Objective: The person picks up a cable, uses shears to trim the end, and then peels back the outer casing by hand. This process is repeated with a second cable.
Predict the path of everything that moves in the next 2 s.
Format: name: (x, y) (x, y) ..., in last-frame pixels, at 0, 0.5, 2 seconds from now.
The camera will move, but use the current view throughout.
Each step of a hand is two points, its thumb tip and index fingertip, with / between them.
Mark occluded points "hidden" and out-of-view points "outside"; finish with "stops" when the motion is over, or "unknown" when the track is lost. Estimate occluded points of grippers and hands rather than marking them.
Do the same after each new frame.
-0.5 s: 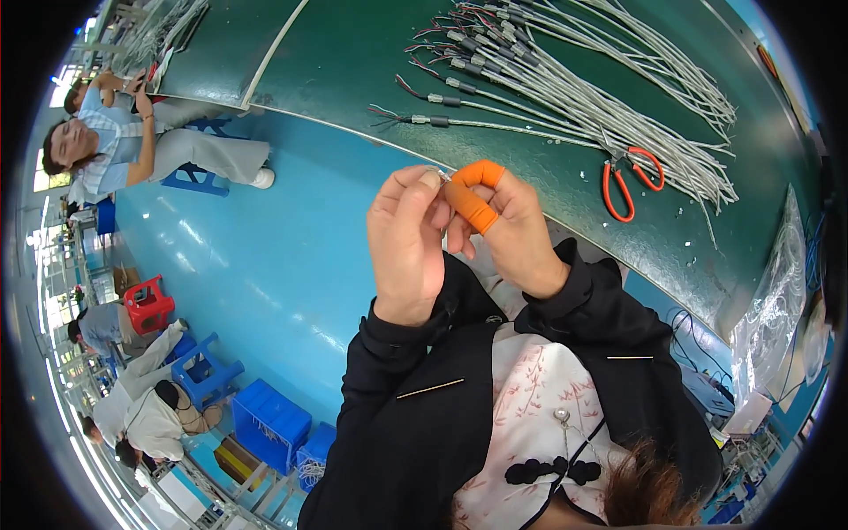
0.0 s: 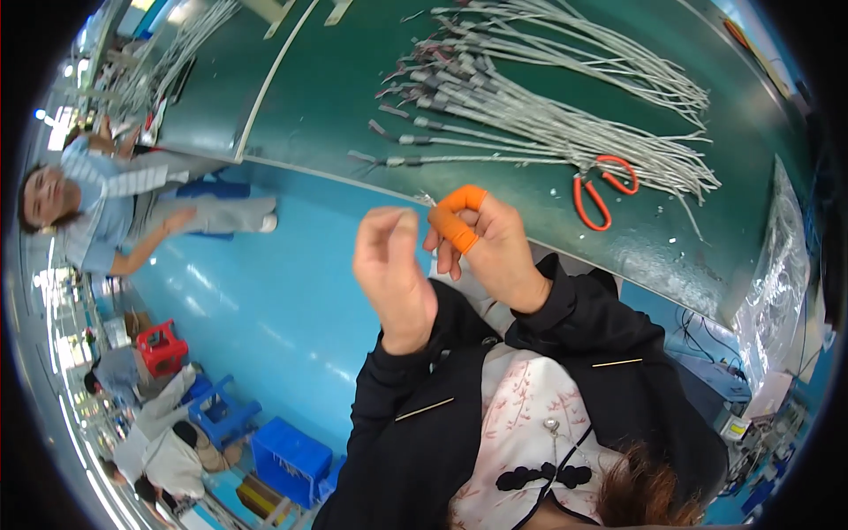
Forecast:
single grey cable: (431, 204) (530, 225) (541, 194)
smaller bundle of grey cables: (580, 48) (580, 48) (363, 29)
left hand: (410, 220)/(413, 219) (506, 94)/(522, 51) (328, 58)/(317, 42)
right hand: (444, 211)/(438, 213) (534, 249)/(532, 239) (551, 205)/(544, 203)

